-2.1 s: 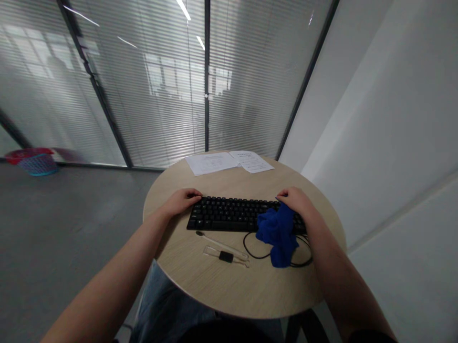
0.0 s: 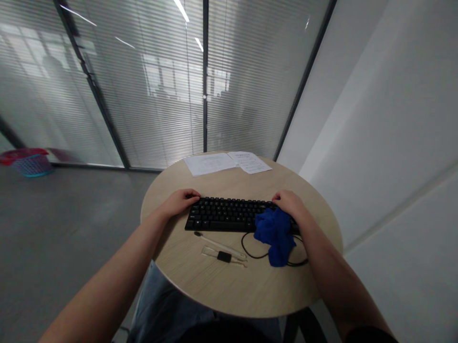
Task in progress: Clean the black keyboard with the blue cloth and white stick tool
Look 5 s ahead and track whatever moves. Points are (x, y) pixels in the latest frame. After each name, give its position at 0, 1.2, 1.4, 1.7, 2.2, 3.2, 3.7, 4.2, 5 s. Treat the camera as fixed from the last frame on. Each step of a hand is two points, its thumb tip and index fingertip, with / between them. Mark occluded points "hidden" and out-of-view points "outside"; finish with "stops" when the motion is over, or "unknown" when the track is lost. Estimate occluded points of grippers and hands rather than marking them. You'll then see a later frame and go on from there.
blue cloth: (276, 233) (276, 235) (276, 234) (278, 231) (276, 232) (277, 233) (245, 220) (233, 219) (244, 228)
left hand: (201, 198)/(201, 199) (201, 198)/(201, 199) (201, 199)/(201, 199) (201, 198)/(201, 199) (202, 197)/(201, 198) (197, 213)/(196, 207) (197, 214)/(196, 209) (195, 215)/(194, 213) (196, 220)/(201, 214)
right hand: (275, 202)/(274, 203) (276, 203)/(275, 204) (276, 203)/(275, 203) (288, 198)/(286, 200) (279, 203)/(277, 203) (253, 201)/(252, 202) (208, 198)/(206, 198) (195, 202)/(193, 200) (204, 206)/(202, 207)

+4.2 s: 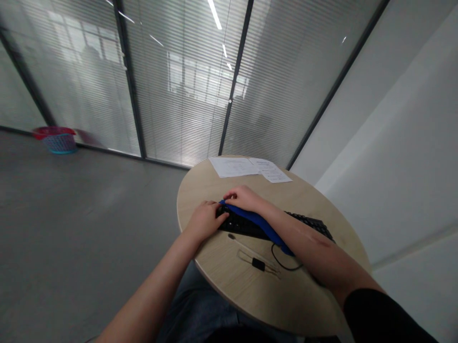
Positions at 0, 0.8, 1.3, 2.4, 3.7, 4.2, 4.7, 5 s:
blue cloth: (262, 224) (273, 236) (281, 237) (295, 240) (300, 240) stops
right hand: (226, 201)/(223, 200) (234, 207)/(231, 207) (240, 206)/(237, 208) (262, 212)/(257, 214) (296, 219)/(292, 220) (305, 222)/(300, 223) (319, 224)/(312, 225) (326, 226)/(320, 226)

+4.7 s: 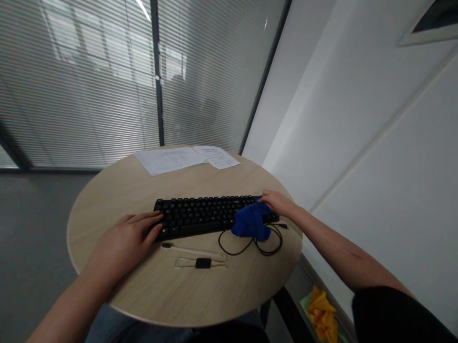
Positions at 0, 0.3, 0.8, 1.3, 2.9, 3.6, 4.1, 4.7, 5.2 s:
blue cloth: (251, 220) (254, 221) (254, 222) (254, 222) (276, 145) (217, 221) (216, 225) (223, 224) (227, 224)
left hand: (162, 225)/(165, 219) (162, 225)/(164, 219) (162, 225)/(164, 218) (162, 226)/(164, 218) (150, 224)/(155, 220) (153, 232)/(160, 229) (165, 241)/(164, 230) stops
right hand: (263, 203)/(258, 205) (269, 203)/(265, 204) (272, 203)/(268, 204) (268, 203)/(262, 203) (287, 69)/(284, 70) (160, 222)/(154, 221) (172, 220)/(163, 221) (189, 218)/(181, 219) (205, 215)/(198, 216)

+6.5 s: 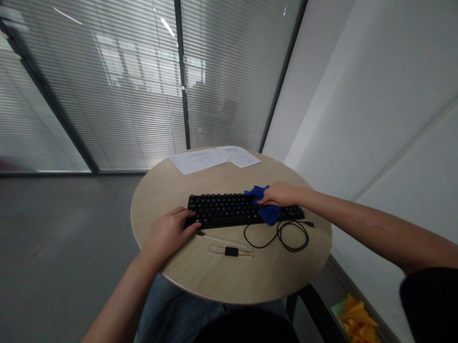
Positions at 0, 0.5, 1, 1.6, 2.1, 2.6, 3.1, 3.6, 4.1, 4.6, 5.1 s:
blue cloth: (265, 206) (274, 202) (283, 198) (303, 202) (321, 181) (277, 196) (264, 201) (271, 199) (259, 203) (259, 208) (256, 200)
left hand: (198, 222)/(195, 216) (198, 220)/(195, 215) (199, 220)/(195, 214) (199, 220)/(195, 214) (189, 214)/(191, 213) (180, 224)/(190, 219) stops
right hand: (264, 205)/(258, 205) (278, 203)/(272, 204) (293, 202)/(286, 204) (309, 193)/(307, 196) (306, 145)/(312, 141) (210, 199)/(208, 197) (191, 214)/(189, 213) (201, 216)/(195, 216) (224, 213)/(219, 213) (244, 211)/(239, 211) (256, 210)/(253, 210)

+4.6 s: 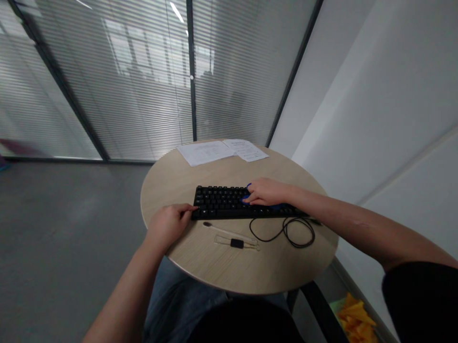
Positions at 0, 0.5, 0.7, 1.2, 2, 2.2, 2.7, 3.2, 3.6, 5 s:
blue cloth: (265, 202) (262, 194) (268, 195) (323, 175) (302, 204) (308, 207) (318, 205) stops
right hand: (250, 205)/(245, 203) (262, 204)/(259, 203) (267, 203)/(264, 203) (345, 127)/(339, 132) (263, 201)/(258, 201) (275, 202)/(270, 202) (303, 194)/(298, 193) (302, 202)/(298, 200) (305, 200)/(300, 199) (311, 209)/(306, 208)

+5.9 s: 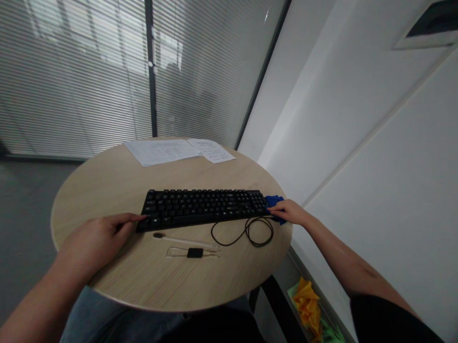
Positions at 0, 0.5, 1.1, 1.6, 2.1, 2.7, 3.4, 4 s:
blue cloth: (276, 206) (271, 213) (277, 203) (272, 201) (271, 200) (219, 214) (222, 215) (244, 213)
right hand: (271, 213)/(267, 212) (258, 203)/(253, 201) (249, 211)/(244, 210) (258, 215)/(254, 215) (233, 204)/(229, 203) (162, 206)/(159, 206) (180, 213)/(174, 215) (220, 208)/(217, 210)

